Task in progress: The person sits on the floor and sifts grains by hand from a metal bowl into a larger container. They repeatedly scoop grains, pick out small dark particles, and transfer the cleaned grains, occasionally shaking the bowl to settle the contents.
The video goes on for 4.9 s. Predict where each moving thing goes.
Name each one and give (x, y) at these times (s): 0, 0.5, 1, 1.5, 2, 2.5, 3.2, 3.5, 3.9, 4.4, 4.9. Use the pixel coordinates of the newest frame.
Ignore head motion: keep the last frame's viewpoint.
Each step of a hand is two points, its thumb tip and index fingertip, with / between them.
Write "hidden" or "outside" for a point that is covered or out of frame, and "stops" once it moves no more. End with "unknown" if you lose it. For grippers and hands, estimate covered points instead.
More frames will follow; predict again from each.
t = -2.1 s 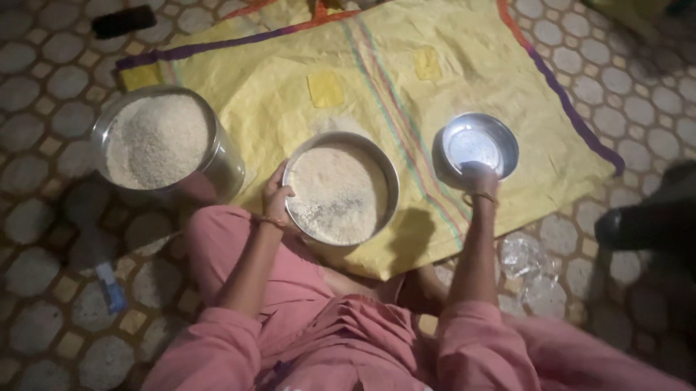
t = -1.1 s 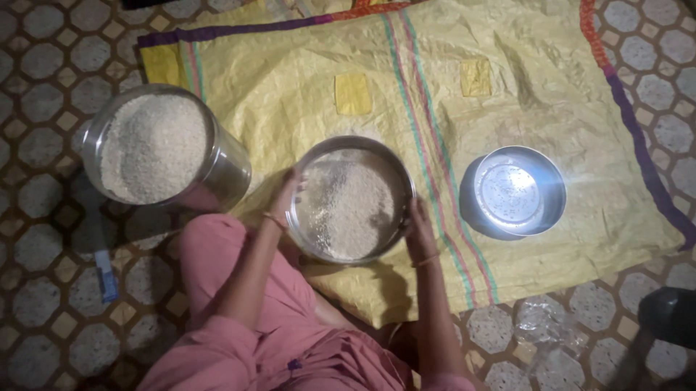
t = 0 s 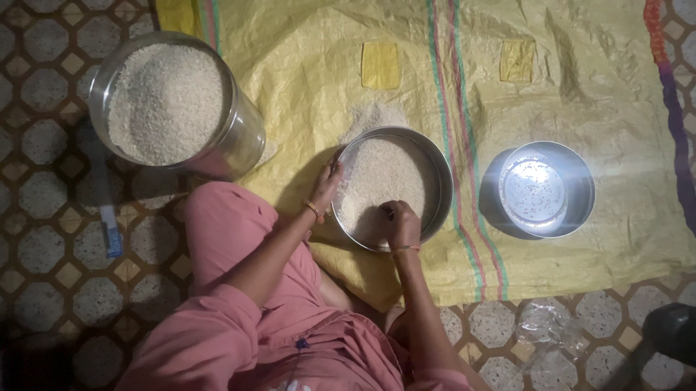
round metal sieve with grains: (390, 189) (392, 188) (393, 189) (393, 189) (391, 189) (392, 188) (391, 191) (395, 190) (397, 185) (377, 159) (387, 171)
left hand: (341, 163)/(343, 149) (343, 163)/(345, 148) (343, 162)/(345, 148) (343, 162)/(345, 146) (342, 161)/(344, 146) (343, 160)/(345, 145) (343, 163)/(346, 148) (346, 163)/(347, 148) (343, 160)/(344, 150) (316, 147)/(329, 146) (325, 148)/(334, 149)
right hand: (387, 212)/(383, 206) (393, 204)/(389, 205) (403, 198)/(397, 202) (396, 192)/(398, 190) (409, 197)/(405, 196) (396, 201)/(397, 197) (383, 175)/(381, 172) (462, 179)/(459, 178) (532, 198)/(535, 194) (422, 189)/(441, 172) (437, 194)/(448, 183)

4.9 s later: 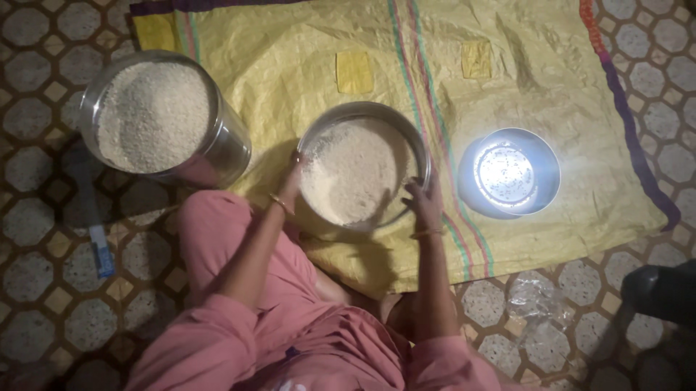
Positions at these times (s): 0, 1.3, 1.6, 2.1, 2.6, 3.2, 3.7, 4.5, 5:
round metal sieve with grains: (363, 166) (386, 211) stops
left hand: (301, 151)/(310, 151) (338, 185)/(345, 155) (335, 189)/(347, 156) stops
right hand: (412, 183)/(421, 171) (362, 195)/(355, 183) (428, 188)/(424, 173) (411, 187)/(406, 179) (381, 183)/(380, 177) (400, 186)/(398, 178) (391, 197)/(387, 191) (404, 194)/(400, 190) (381, 199)/(379, 198)

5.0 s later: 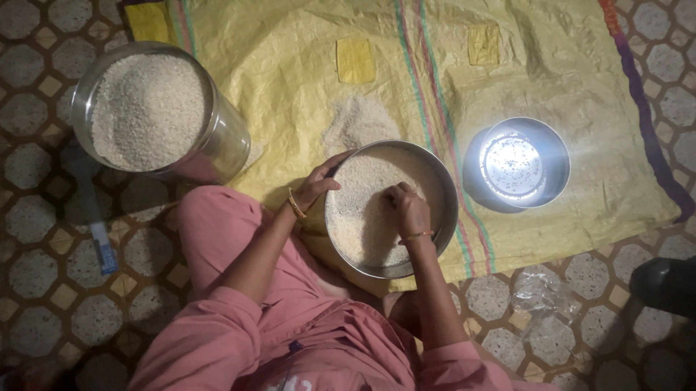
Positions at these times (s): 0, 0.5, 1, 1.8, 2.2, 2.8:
right hand: (388, 199)/(385, 198) (510, 167)/(505, 162) (419, 171)/(418, 168) (445, 172)/(445, 169) (423, 176)/(424, 170) (391, 190)/(386, 182)

